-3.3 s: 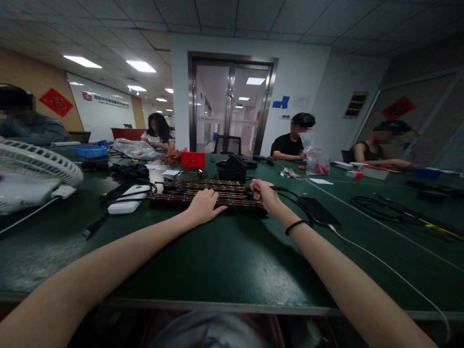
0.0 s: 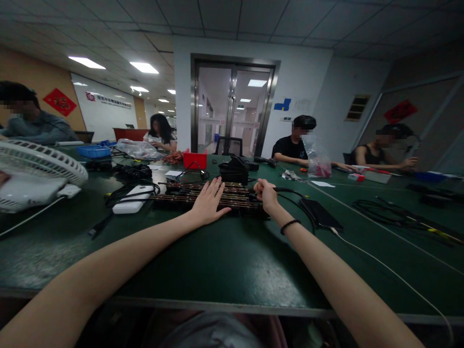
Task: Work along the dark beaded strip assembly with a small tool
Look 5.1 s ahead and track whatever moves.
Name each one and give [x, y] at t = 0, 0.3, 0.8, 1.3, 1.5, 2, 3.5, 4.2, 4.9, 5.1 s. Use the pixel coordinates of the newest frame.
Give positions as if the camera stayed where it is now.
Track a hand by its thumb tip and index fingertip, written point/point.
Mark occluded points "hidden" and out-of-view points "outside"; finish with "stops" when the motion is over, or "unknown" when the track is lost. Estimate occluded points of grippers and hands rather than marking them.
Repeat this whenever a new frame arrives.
small black corded tool: [260, 190] [260, 190] [259, 190] [274, 180] [267, 184] [261, 185] [255, 189] [259, 191] stops
left hand: [230, 207]/[225, 183] [230, 208]/[225, 183] [230, 208]/[227, 184] [230, 209]/[227, 183] [230, 208]/[227, 182] [230, 209]/[224, 197] stops
right hand: [256, 177]/[264, 189] [256, 178]/[264, 190] [255, 177]/[264, 190] [277, 161]/[282, 182] [268, 166]/[275, 186] [259, 171]/[263, 190] [249, 178]/[262, 189] [253, 177]/[266, 191] stops

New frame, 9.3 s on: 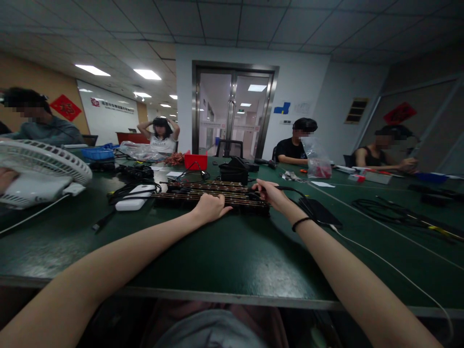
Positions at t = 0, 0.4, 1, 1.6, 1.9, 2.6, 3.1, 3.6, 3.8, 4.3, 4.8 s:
small black corded tool: [257, 189] [258, 189] [258, 190] [264, 190] [265, 191] [264, 189] [260, 192] [259, 191] [259, 192] [261, 192] [268, 183]
left hand: [232, 208]/[218, 202] [232, 208]/[219, 201] [232, 207]/[221, 198] [229, 203]/[219, 188] [229, 203]/[219, 192] [229, 203]/[218, 198] stops
right hand: [254, 179]/[261, 190] [255, 181]/[260, 192] [251, 185]/[254, 195] [258, 186]/[258, 188] [260, 186]/[262, 190] [258, 186]/[260, 192] [252, 187]/[259, 195] [252, 187]/[261, 195] [252, 187]/[261, 194] [253, 188]/[261, 194] [264, 178]/[272, 189]

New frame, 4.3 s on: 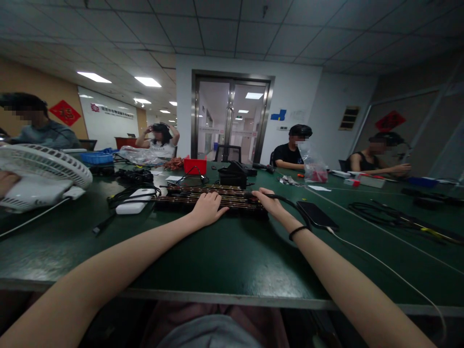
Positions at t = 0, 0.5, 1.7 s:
small black corded tool: [260, 195] [266, 187] [267, 195]
right hand: [251, 191]/[259, 198] [262, 181]/[270, 192] [264, 189]/[265, 194]

